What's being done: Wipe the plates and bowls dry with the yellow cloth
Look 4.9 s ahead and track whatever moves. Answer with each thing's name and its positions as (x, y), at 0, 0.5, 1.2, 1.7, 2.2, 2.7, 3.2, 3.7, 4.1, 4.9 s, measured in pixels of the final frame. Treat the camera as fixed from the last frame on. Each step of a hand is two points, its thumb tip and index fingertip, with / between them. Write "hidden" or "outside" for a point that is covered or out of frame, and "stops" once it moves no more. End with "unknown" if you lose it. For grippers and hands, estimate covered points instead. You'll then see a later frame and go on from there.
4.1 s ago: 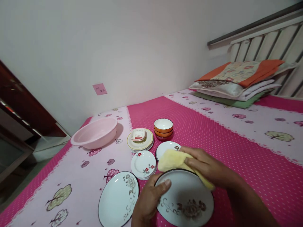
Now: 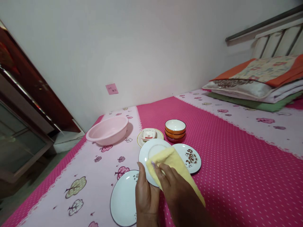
folded yellow cloth: (173, 165) (184, 147) (161, 166) (184, 152) (171, 159) (163, 172) (173, 155) (183, 152) (174, 160) (199, 177)
white floral plate with dark rim: (155, 160) (173, 166) (174, 167) (175, 167) (160, 163) (166, 157) (180, 179) (178, 171) (162, 164) (163, 161)
left hand: (142, 161)/(153, 155) (157, 163)/(160, 152) unknown
right hand: (166, 182)/(152, 165) (185, 159)/(175, 141) (165, 181)/(153, 173) (184, 156)/(181, 136) (177, 170)/(167, 157) (170, 189)/(154, 175) (177, 169)/(168, 153) (186, 160)/(179, 144) (178, 169)/(166, 156) (198, 167)/(197, 178)

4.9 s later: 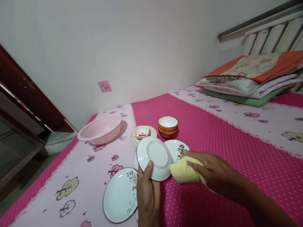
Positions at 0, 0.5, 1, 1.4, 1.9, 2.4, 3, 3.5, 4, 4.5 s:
folded yellow cloth: (187, 171) (211, 182) (222, 193) (210, 197) (194, 203) (203, 173) (203, 170) (204, 170) (206, 170) (203, 170)
white floral plate with dark rim: (154, 158) (184, 160) (190, 174) (179, 205) (151, 156) (176, 150) (181, 151) (179, 153) (180, 151) (176, 152)
left hand: (151, 160)/(144, 152) (200, 181)/(198, 157) (180, 169)/(174, 151) (168, 172)/(169, 184) (139, 160)/(136, 156) (162, 155)/(160, 150) (150, 159)/(153, 156) (161, 159)/(163, 156) (166, 160)/(168, 158) (172, 161)/(174, 164)
right hand: (186, 162)/(185, 173) (193, 153)/(199, 164) (196, 160)/(203, 169) unknown

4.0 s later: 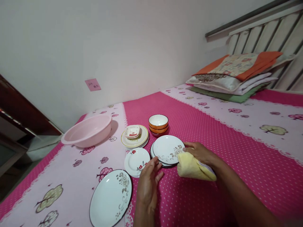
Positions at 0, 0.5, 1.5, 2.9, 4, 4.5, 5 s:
folded yellow cloth: (194, 166) (192, 167) (198, 169) (185, 150) (208, 127) (193, 131) (161, 141)
white floral plate with dark rim: (111, 198) (111, 198) (111, 198) (111, 198) (126, 168) (131, 158) (148, 158)
left hand: (154, 160)/(157, 157) (160, 160)/(163, 163) (163, 162)/(161, 159) (141, 159)/(144, 158) unknown
right hand: (181, 150)/(177, 148) (180, 148)/(176, 148) (187, 151)/(186, 149) (183, 151)/(178, 141) (215, 115)/(205, 114) (197, 120)/(192, 122) (162, 140)/(162, 140)

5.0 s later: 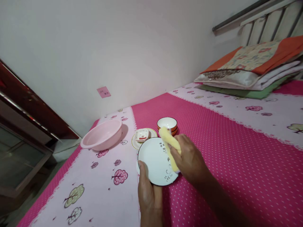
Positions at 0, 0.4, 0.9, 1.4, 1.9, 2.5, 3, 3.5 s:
folded yellow cloth: (171, 145) (153, 154) (174, 148) (200, 141) (166, 162) (165, 172) (176, 168) (168, 176)
white floral plate with dark rim: (159, 161) (157, 169) (153, 164) (160, 170) (172, 190) (174, 198) (165, 192) (143, 172)
left hand: (142, 159)/(147, 152) (140, 162)/(148, 151) (145, 161)/(152, 155) (151, 161)/(151, 155) (167, 170)/(169, 164) (160, 169)/(163, 165) (153, 167)/(158, 160) (124, 163)/(129, 161)
right hand: (172, 144)/(172, 144) (161, 166)/(150, 155) unknown

